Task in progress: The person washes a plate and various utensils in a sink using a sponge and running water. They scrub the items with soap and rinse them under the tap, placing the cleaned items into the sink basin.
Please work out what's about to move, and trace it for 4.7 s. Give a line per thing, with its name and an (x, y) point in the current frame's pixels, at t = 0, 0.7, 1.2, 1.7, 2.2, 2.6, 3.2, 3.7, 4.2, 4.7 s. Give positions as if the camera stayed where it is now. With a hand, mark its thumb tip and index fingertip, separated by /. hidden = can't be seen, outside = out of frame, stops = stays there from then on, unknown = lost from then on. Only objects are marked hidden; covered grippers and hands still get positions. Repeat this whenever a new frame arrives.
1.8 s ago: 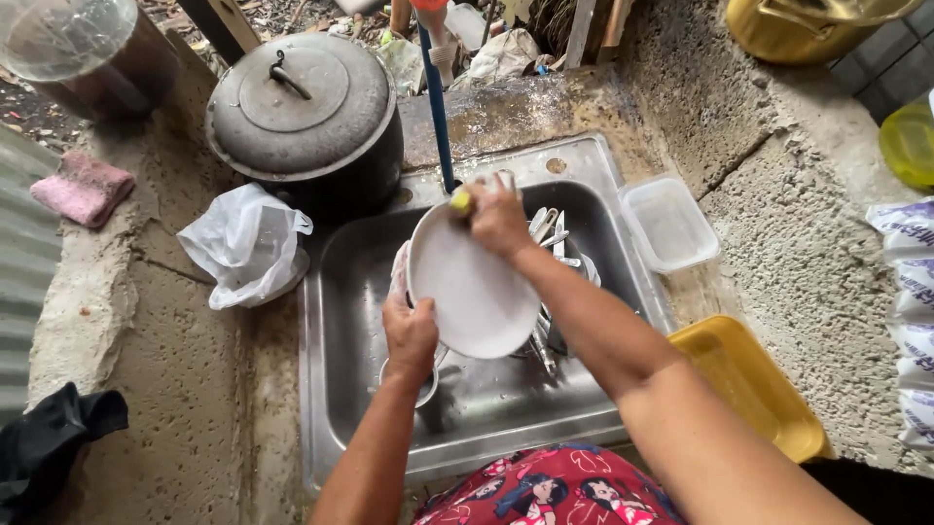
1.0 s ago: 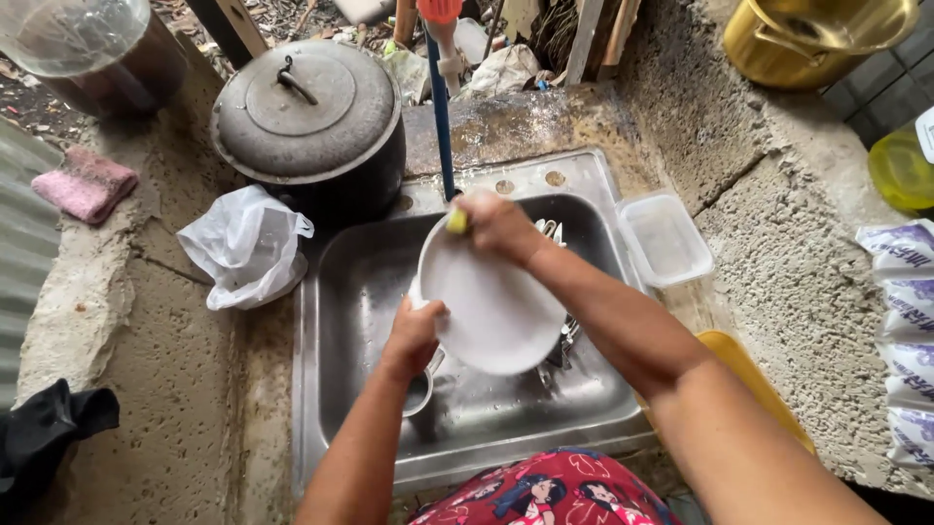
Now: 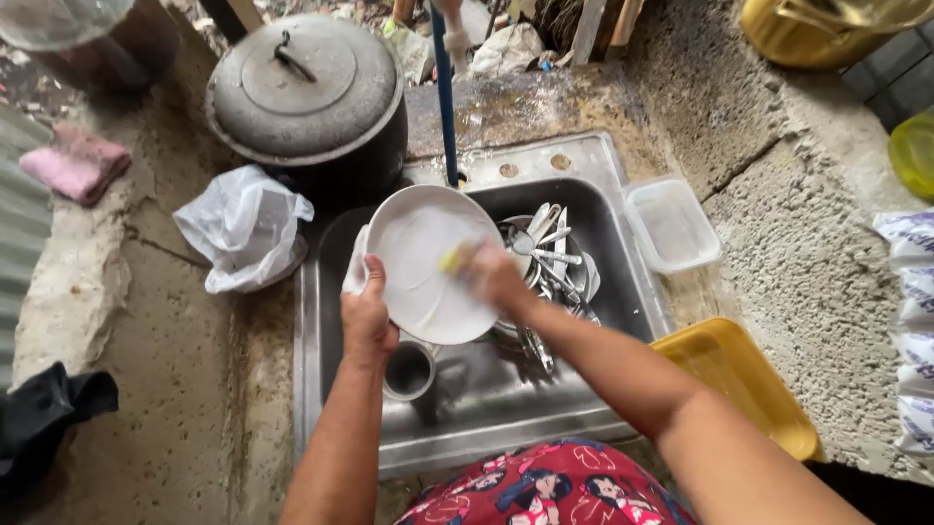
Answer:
white plate: (433, 264) (391, 259) (407, 296) (345, 294) (395, 332) (418, 359) (420, 345) stops
yellow-green sponge: (457, 260) (413, 320) (401, 288) hidden hidden hidden (529, 231) (497, 276) (485, 267) (486, 291)
white printed mug: (407, 372) (407, 372) (407, 372) (400, 369) (539, 184) (572, 119) stops
metal spoon: hidden hidden hidden hidden hidden hidden hidden (472, 302) (485, 323) (475, 322)
left hand: (374, 246)/(366, 233) (321, 257)/(310, 236) (349, 301)/(326, 275) (305, 305)/(303, 251) (344, 335)/(337, 311) (365, 373)/(363, 371) (396, 322)/(377, 301) (473, 307)/(480, 319) (476, 344)/(484, 349) (472, 333)/(486, 343)
right hand: (465, 279)/(454, 283) (420, 318)/(407, 311) (404, 298)/(387, 278) (412, 386)/(416, 390) (549, 215)/(546, 211) (563, 144)/(571, 133) (523, 248)/(531, 231) (461, 281)/(472, 271) (467, 283)/(489, 279) (469, 289)/(473, 287)

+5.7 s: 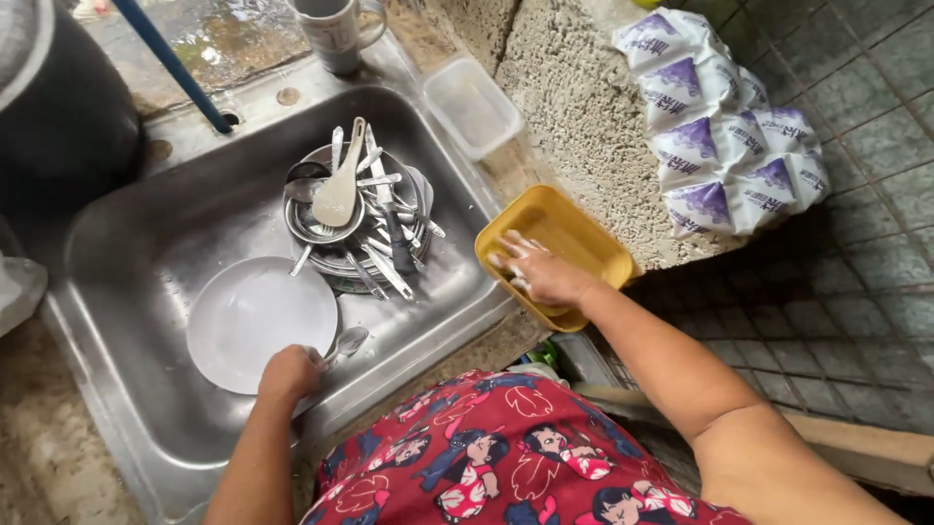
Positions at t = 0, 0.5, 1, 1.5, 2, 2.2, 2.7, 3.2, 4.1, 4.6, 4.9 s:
yellow-green sponge: (514, 271) (530, 211) (349, 172) (260, 221) (257, 175) (239, 238) (219, 214) (208, 231) hidden hidden (280, 187)
cream plastic rice paddle: (341, 182) (341, 182) (342, 177) (233, 202) (244, 232) (252, 249) (273, 294) (263, 296) (278, 322) (190, 359) (190, 359)
bunch of spoons and fork: hidden hidden hidden hidden hidden hidden (307, 168) (307, 168) (339, 174) (267, 242) (286, 268)
left hand: (322, 364)/(321, 366) (321, 244)/(314, 246) (339, 199)/(331, 199) (189, 189)/(252, 158) (206, 201)/(268, 185) (154, 216)/(213, 218) (176, 210)/(204, 183) (174, 234)/(226, 219) (288, 299)/(290, 303) (291, 225)/(322, 245) (285, 230)/(309, 242)
right hand: (516, 285)/(495, 262) (513, 194)/(501, 181) (342, 209)/(333, 157) (266, 239)/(229, 188) (234, 200)/(230, 170) (216, 241)/(215, 211) (213, 195)/(210, 176) (190, 244)/(184, 217) (349, 193)/(343, 190) (308, 259)/(314, 258) (244, 221)/(266, 192)

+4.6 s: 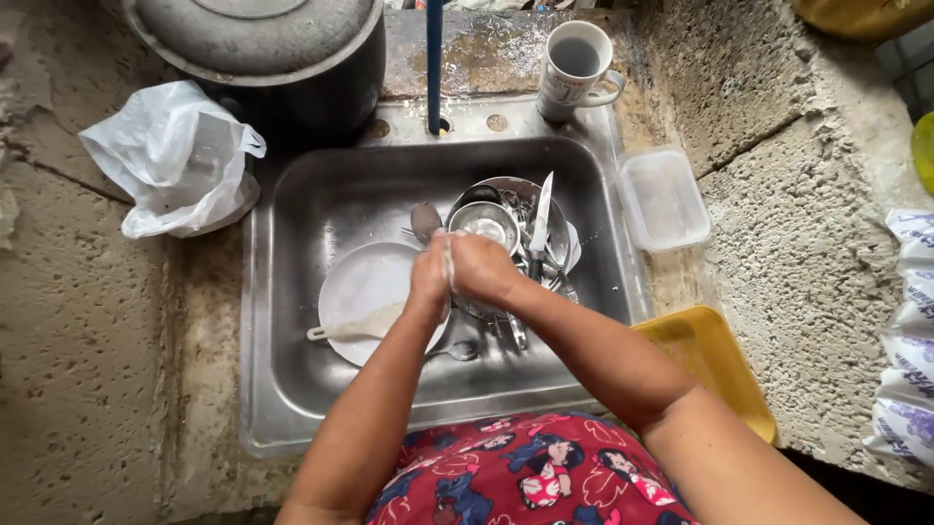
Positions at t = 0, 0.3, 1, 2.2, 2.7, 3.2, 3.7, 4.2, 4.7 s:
yellow-green sponge: hidden (468, 198) (460, 200) (443, 257) (457, 226) (470, 235) (494, 215) (460, 256) (466, 274)
bunch of spoons and fork: (430, 238) (436, 268) (422, 271) (426, 289) (423, 276) (434, 254) (431, 254) (445, 277) (451, 326)
left hand: (456, 231)/(466, 256) (448, 233)/(458, 250) (434, 259)/(439, 268) (429, 282)/(417, 301) (431, 268)/(440, 287) (434, 273)/(434, 276) (431, 269)/(432, 282) (444, 281)/(444, 298) (431, 328)/(429, 334)
right hand: (452, 265)/(455, 265) (428, 216)/(451, 195) (437, 223)/(447, 198) (447, 266)/(436, 251) (430, 236)/(433, 230) (447, 245)/(441, 235) (472, 211)/(481, 188) (437, 268)/(439, 249) (460, 300)/(441, 267)

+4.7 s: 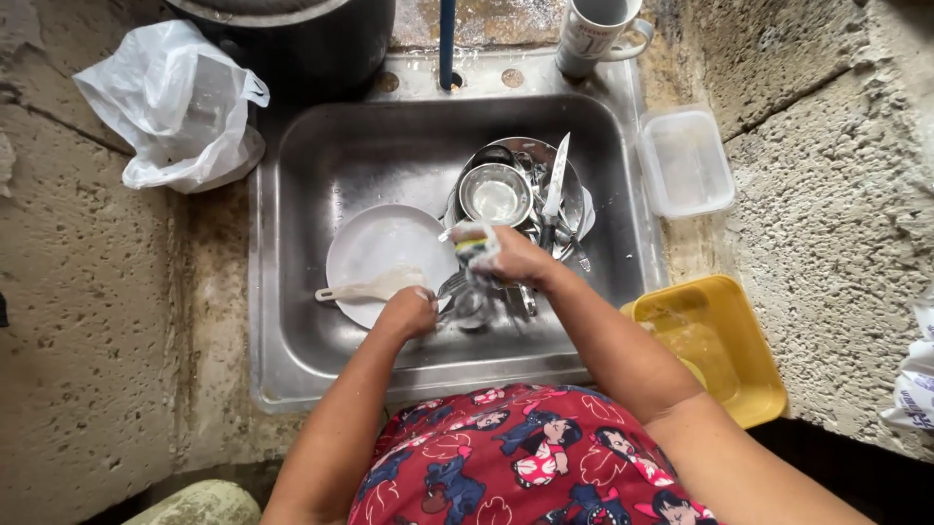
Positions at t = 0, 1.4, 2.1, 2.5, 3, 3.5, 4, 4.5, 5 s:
yellow-green sponge: (471, 245) (500, 169) (438, 246) (427, 261) (448, 228) (435, 233) (551, 202) (508, 198) (487, 199)
bunch of spoons and fork: (455, 298) (447, 298) (472, 311) stops
small steel bowl: (495, 195) (487, 195) (426, 214) (421, 229) (415, 228) (389, 207) (384, 265) (406, 238) (406, 238)
black-handled knife: (553, 194) (553, 194) (553, 194) (553, 194) (553, 194) (553, 194) (560, 200) (504, 176) (505, 177)
left hand: (436, 299)/(434, 305) (427, 302)/(423, 307) (422, 203)/(415, 195) (401, 211)/(410, 222) (424, 227)/(419, 241) (374, 208)/(365, 224) (359, 270)/(347, 265) (483, 239)/(474, 238) (473, 249)/(462, 237)
right hand: (465, 271)/(447, 237) (485, 201)/(493, 165) (428, 265)/(438, 254) (435, 267)/(434, 261) (436, 246)/(452, 231) (419, 228)/(423, 216) (545, 203)/(559, 203) (492, 193)/(493, 193) (456, 208)/(455, 190)

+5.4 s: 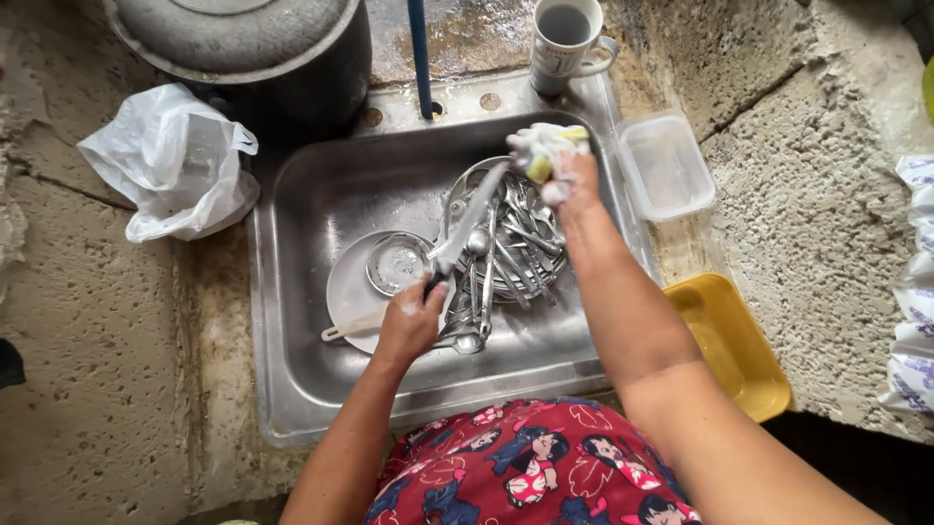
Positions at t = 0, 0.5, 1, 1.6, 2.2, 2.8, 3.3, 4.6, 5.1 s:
yellow-green sponge: (547, 153) (423, 263) (493, 227) (523, 221) (499, 217) (498, 196) (476, 235) (467, 218) (473, 183)
black-handled knife: (461, 233) (390, 222) (338, 258) (350, 260) stops
metal tablespoon: hidden hidden hidden (470, 257) (456, 251) (450, 247) (459, 269) (430, 301) (430, 301)
small metal serving spoon: (450, 233) (450, 233) (450, 233) (450, 233) (450, 233) (450, 233) (450, 233) (456, 229) (464, 187)
left hand: (444, 280)/(439, 285) (410, 246)/(433, 246) (329, 287)/(319, 286) (464, 287)/(461, 284) (469, 281)/(462, 283) (454, 274)/(456, 281) (455, 274)/(457, 287) (452, 239)/(458, 237) (455, 199)/(460, 202)
right hand: (517, 148)/(514, 135) (420, 295)/(423, 256) (492, 240)/(490, 225) (491, 226)/(510, 228) (472, 233)/(476, 206) (475, 231)/(474, 203) (441, 250)/(443, 243) (483, 233)/(460, 206) (433, 192)/(440, 159)

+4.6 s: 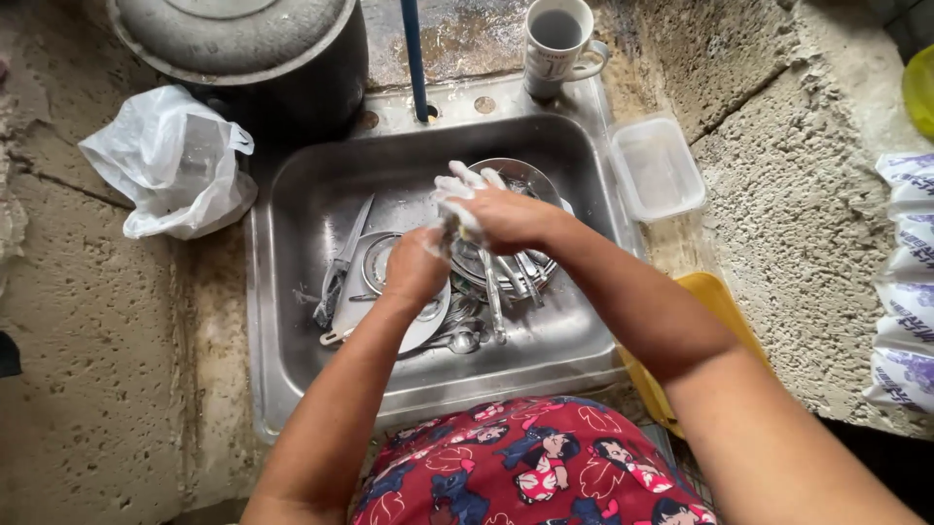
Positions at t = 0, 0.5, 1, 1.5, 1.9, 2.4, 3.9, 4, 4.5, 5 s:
yellow-green sponge: (458, 222) (464, 186) (464, 200) (473, 238) (491, 206) (532, 153) hidden hidden (492, 261) (474, 188)
small metal serving spoon: (442, 230) (445, 187) (438, 178) (389, 318) hidden hidden hidden hidden hidden hidden
metal fork: hidden hidden hidden hidden (460, 246) (465, 212) (397, 333) hidden hidden hidden
metal fork and spoon bunch: hidden hidden hidden hidden hidden hidden (523, 239) (518, 236) (472, 246) (461, 232)
left hand: (445, 242)/(451, 240) (446, 203)/(452, 206) (454, 189)/(444, 174) (397, 280)/(403, 269) (453, 270)/(453, 262) (466, 254)/(466, 253) (395, 286)/(401, 296) (405, 297)/(410, 304) (479, 240)/(478, 240) (473, 242)/(471, 231)
right hand: (474, 237)/(452, 210) (424, 196)/(431, 163) (432, 189)/(429, 196) (473, 241)/(481, 245) (470, 218)/(478, 209) (506, 132)/(511, 122) (502, 255)/(504, 265) (497, 259)/(501, 269) (478, 264)/(484, 272) (457, 196)/(462, 186)

